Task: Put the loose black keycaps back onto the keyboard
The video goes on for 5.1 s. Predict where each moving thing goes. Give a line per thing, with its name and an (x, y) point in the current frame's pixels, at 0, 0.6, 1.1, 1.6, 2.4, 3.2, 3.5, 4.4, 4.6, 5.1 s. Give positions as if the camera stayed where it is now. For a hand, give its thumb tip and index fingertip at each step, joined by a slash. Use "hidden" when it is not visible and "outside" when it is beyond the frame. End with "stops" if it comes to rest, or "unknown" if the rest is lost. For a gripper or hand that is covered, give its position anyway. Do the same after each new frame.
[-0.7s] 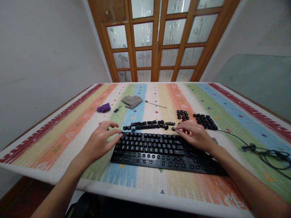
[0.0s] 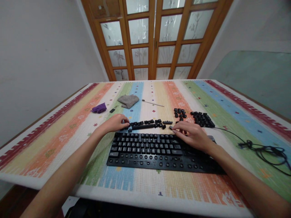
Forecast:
black keycap: (126, 123) (125, 119) (126, 120) (125, 119) (127, 125) (119, 140) (119, 144) (117, 150) (116, 150) (113, 151)
left hand: (129, 124)/(129, 125) (128, 122)/(129, 123) (125, 121)/(131, 120) (126, 121)/(128, 120) (128, 128)/(130, 127) (117, 144)/(119, 139) (117, 148)/(122, 140) (120, 153)/(121, 147) (117, 154)/(117, 145) (112, 155)/(112, 148)
right hand: (175, 131)/(173, 132) (175, 131)/(173, 133) (174, 131)/(172, 133) (174, 131)/(172, 133) (174, 132)/(172, 133) (174, 132)/(172, 134) (174, 132)/(172, 134) (171, 133)/(168, 135) stops

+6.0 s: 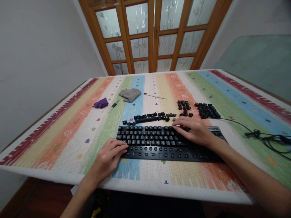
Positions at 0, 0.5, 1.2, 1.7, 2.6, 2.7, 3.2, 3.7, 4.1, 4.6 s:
black keycap: (135, 117) (135, 117) (135, 117) (135, 117) (135, 117) (136, 118) (135, 115) (135, 115) (134, 112) (127, 141)
left hand: (125, 150)/(130, 148) (126, 152)/(130, 150) (123, 150)/(125, 143) (130, 152)/(131, 142) (133, 161)/(131, 142) (134, 163)/(131, 142) (134, 160)/(131, 140) (139, 164)/(135, 137) (140, 168)/(135, 137) (128, 151)/(127, 144)
right hand: (176, 127)/(173, 128) (175, 127)/(173, 128) (175, 127)/(173, 128) (176, 127)/(172, 128) (137, 119)/(138, 121) (135, 119)/(136, 120) (134, 116)/(134, 117) (133, 117)/(134, 117) (132, 116)/(131, 114) (129, 143)/(127, 142)

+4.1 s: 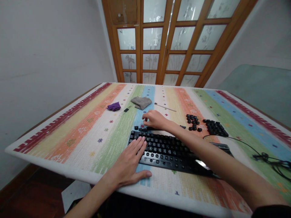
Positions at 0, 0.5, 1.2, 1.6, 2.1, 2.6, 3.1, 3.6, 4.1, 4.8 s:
black keycap: (146, 119) (142, 145) (142, 152) (142, 152) (142, 152) (142, 153) (141, 153) hidden hidden hidden
left hand: (151, 174)/(148, 143) (142, 155)/(142, 148) (140, 154)/(142, 152) (141, 154)/(142, 152) (140, 154)/(142, 152) (140, 155)/(143, 152) (140, 154)/(143, 151) (141, 155)/(144, 154) (141, 154)/(145, 151) (140, 155)/(145, 154)
right hand: (144, 122)/(143, 120) (145, 147)/(143, 146) (145, 156)/(143, 157) (145, 155)/(143, 157) (145, 154)/(144, 157) (145, 155)/(143, 157) (145, 155)/(143, 156) (144, 158)/(144, 158) (150, 124)/(150, 126) (149, 122)/(147, 122)

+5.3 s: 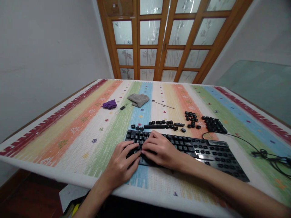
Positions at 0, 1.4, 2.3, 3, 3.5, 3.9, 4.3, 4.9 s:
black keycap: (150, 123) (150, 123) (150, 123) (149, 122) (148, 120) (147, 125) (150, 154) (149, 154)
left hand: (137, 157)/(142, 154) (137, 156)/(144, 152) (127, 147)/(132, 140) (125, 147)/(131, 145) (129, 151)/(133, 152) (133, 155)/(139, 150) (136, 160)/(143, 151) (138, 164)/(144, 152)
right hand: (143, 150)/(142, 152) (146, 157)/(145, 159) (153, 127)/(152, 130) (150, 122)/(149, 124) (148, 122)/(147, 122) (148, 128)/(147, 127) (151, 157)/(150, 157) (151, 158)/(148, 160)

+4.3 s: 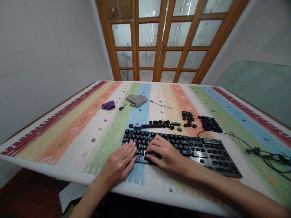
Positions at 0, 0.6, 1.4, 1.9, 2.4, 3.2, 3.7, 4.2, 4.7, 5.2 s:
black keycap: (151, 122) (151, 122) (151, 122) (151, 122) (151, 122) (148, 119) (151, 152) (151, 153) (151, 152) (154, 154)
left hand: (134, 158)/(141, 149) (136, 162)/(141, 150) (140, 165)/(141, 150) (143, 167)/(145, 150) (146, 168)/(147, 151) (143, 167)/(143, 150) (138, 164)/(140, 150) (138, 161)/(141, 151) (145, 159)/(150, 149) (151, 156)/(154, 154)
right hand: (147, 155)/(146, 155) (147, 156)/(145, 158) (148, 156)/(147, 158) (151, 149)/(149, 149) (152, 122)/(151, 124) (149, 121)/(147, 120) (152, 155)/(150, 156) (153, 156)/(151, 157) (154, 156)/(150, 150) (156, 157)/(153, 151)

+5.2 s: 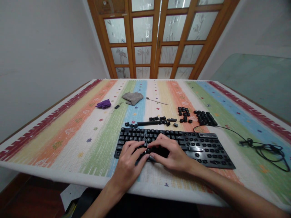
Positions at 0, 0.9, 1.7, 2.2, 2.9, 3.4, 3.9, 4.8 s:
black keycap: (151, 119) (151, 119) (151, 119) (151, 119) (151, 119) (151, 119) (150, 118) (155, 149)
right hand: (151, 154)/(148, 148) (152, 154)/(150, 150) (150, 154)/(148, 153) (150, 153)/(147, 154) (150, 155)/(149, 156) (153, 125)/(151, 128) (150, 119)/(149, 119) (158, 152)/(155, 146)

